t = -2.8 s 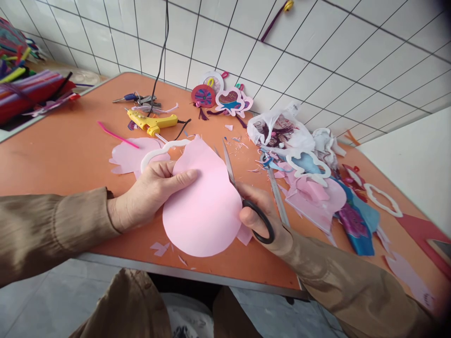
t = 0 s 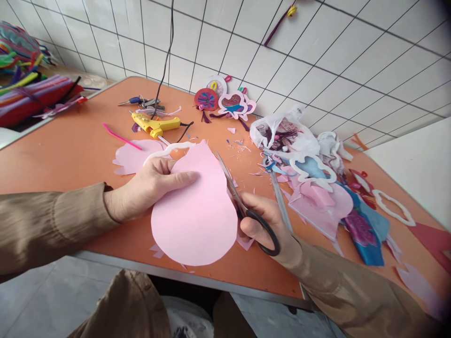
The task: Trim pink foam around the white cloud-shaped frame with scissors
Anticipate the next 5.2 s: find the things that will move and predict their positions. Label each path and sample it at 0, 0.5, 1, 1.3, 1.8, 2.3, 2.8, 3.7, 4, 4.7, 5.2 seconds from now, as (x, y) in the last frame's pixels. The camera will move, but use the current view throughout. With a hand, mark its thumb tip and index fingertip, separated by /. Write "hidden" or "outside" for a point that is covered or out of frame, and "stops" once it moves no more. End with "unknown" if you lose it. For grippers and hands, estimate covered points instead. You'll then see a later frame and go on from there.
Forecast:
pink gourd-shaped foam sheet: (197, 208) (194, 210) (192, 213) (193, 214) (192, 214) (193, 214) (191, 217) (196, 191) stops
black-handled scissors: (239, 203) (239, 204) (238, 205) (238, 205) (238, 206) (238, 205) (250, 197) (245, 205) (245, 198) (237, 203) (235, 203)
left hand: (212, 178)/(198, 189) (209, 176)/(194, 190) (207, 177)/(191, 191) (207, 178)/(193, 190) (206, 178)/(194, 190) (206, 176)/(194, 190) (206, 180)/(197, 193) (204, 166)/(194, 180) (205, 161)/(195, 171) stops
right hand: (236, 224)/(240, 226) (236, 225)/(239, 227) (237, 227)/(238, 228) (235, 226)/(236, 228) (233, 226)/(236, 228) (232, 224)/(236, 228) (247, 213)/(237, 205) (236, 224)/(235, 218) (236, 218)/(235, 213) (214, 225)/(223, 216) (211, 227)/(228, 220)

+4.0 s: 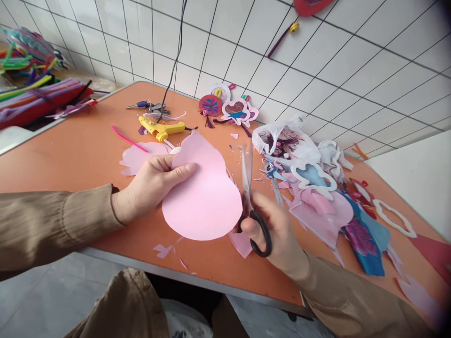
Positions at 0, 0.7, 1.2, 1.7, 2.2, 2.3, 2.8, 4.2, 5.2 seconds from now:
pink gourd-shaped foam sheet: (201, 191) (201, 190) (201, 191) (202, 191) (202, 192) (202, 192) (202, 192) (201, 231) (202, 231)
black-handled scissors: (249, 202) (240, 206) (239, 206) (238, 206) (238, 206) (238, 206) (240, 201) (240, 193) (238, 195)
left hand: (212, 165)/(200, 174) (211, 162)/(201, 174) (213, 164)/(201, 176) (210, 163)/(199, 178) (212, 165)/(204, 178) (212, 164)/(204, 179) (214, 165)/(203, 180) (216, 193)/(206, 209) (214, 192)/(206, 209)
right hand: (241, 221)/(238, 216) (218, 227)/(226, 219) (215, 228)/(231, 223) (216, 227)/(227, 221) (217, 237)/(218, 217) (217, 236)/(216, 216) (218, 222)/(227, 219) (244, 222)/(238, 213) (235, 222)/(240, 213)

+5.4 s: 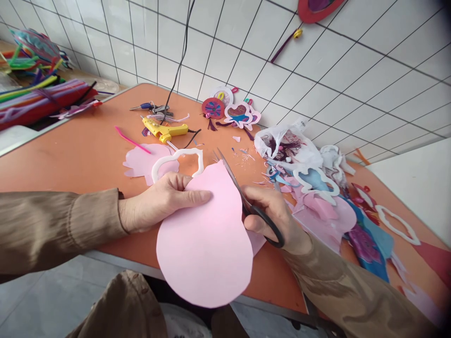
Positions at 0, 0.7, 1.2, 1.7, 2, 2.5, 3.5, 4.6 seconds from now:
pink gourd-shaped foam sheet: (206, 235) (207, 236) (206, 236) (205, 238) (206, 238) (206, 238) (203, 247) (203, 220)
black-handled scissors: (242, 198) (243, 198) (243, 198) (243, 198) (242, 199) (241, 198) (247, 174) (254, 185)
left hand: (220, 194)/(209, 213) (225, 195)/(209, 211) (223, 196)/(210, 212) (222, 195)/(214, 209) (221, 195)/(214, 208) (221, 193)/(209, 211) (229, 216)/(208, 228) (224, 192)/(206, 203)
right hand: (242, 225)/(244, 217) (241, 226)/(250, 218) (241, 223)/(246, 217) (240, 221)/(240, 217) (236, 219)/(239, 217) (225, 219)/(233, 218) (225, 203)/(229, 183) (260, 197)/(254, 185)

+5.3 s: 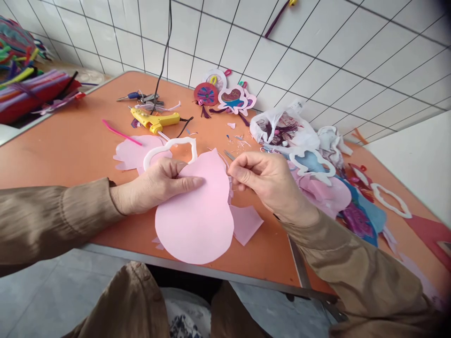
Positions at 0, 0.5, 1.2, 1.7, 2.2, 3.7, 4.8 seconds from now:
pink gourd-shaped foam sheet: (196, 209) (196, 210) (196, 195) (196, 188) (196, 188) (196, 199) (196, 204)
black-handled scissors: (243, 166) (243, 166) (244, 167) (246, 173) hidden (241, 185) (238, 188)
left hand: (212, 183)/(196, 194) (215, 181)/(200, 194) (211, 167)/(197, 181) (207, 162)/(193, 177) (208, 163)/(193, 177) (211, 173)/(198, 187) (210, 175)/(199, 188)
right hand: (221, 169)/(232, 180) (223, 166)/(235, 179) (242, 176)/(241, 175) (248, 174)/(243, 171) unknown

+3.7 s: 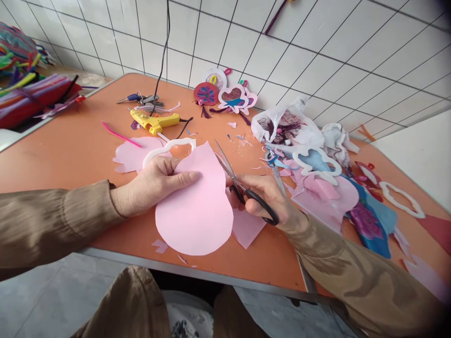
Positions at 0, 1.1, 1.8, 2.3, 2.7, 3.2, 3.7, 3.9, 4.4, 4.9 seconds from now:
pink gourd-shaped foam sheet: (195, 202) (195, 207) (195, 207) (195, 206) (195, 205) (195, 206) (195, 207) (195, 207) (195, 209) (195, 212)
black-handled scissors: (241, 187) (238, 191) (238, 191) (238, 191) (239, 189) (257, 163) (249, 173) stops
left hand: (210, 175)/(197, 189) (209, 176)/(199, 189) (208, 176)/(199, 190) (209, 175)/(200, 189) (207, 175)/(199, 188) (208, 175)/(198, 191) (212, 179)/(197, 192) (211, 182)/(195, 193) (212, 183)/(195, 195) (213, 186)/(194, 197)
right hand: (243, 208)/(219, 189) (240, 213)/(218, 195) (238, 211)/(220, 196) (238, 212)/(221, 197) (240, 209)/(221, 193) (247, 176)/(252, 163) (251, 178)/(246, 171) (226, 178)/(223, 172) (234, 150)/(239, 155) (228, 151)/(239, 171)

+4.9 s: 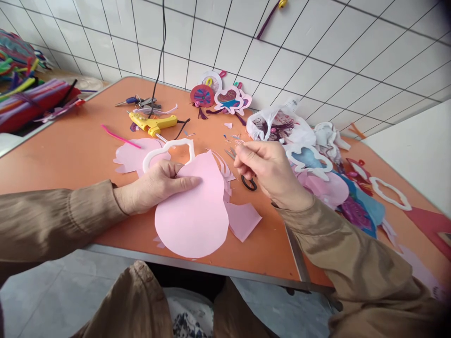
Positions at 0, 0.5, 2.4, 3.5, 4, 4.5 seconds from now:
pink gourd-shaped foam sheet: (193, 207) (193, 207) (206, 176) (201, 176) (202, 179) (203, 180)
left hand: (210, 183)/(193, 194) (211, 182)/(196, 193) (203, 177)/(200, 173) (194, 161)/(196, 147) (193, 157)/(196, 157) (196, 160)/(197, 165)
right hand: (223, 150)/(234, 168) (225, 153)/(239, 173) (228, 153)/(240, 164) (226, 158)/(231, 165) stops

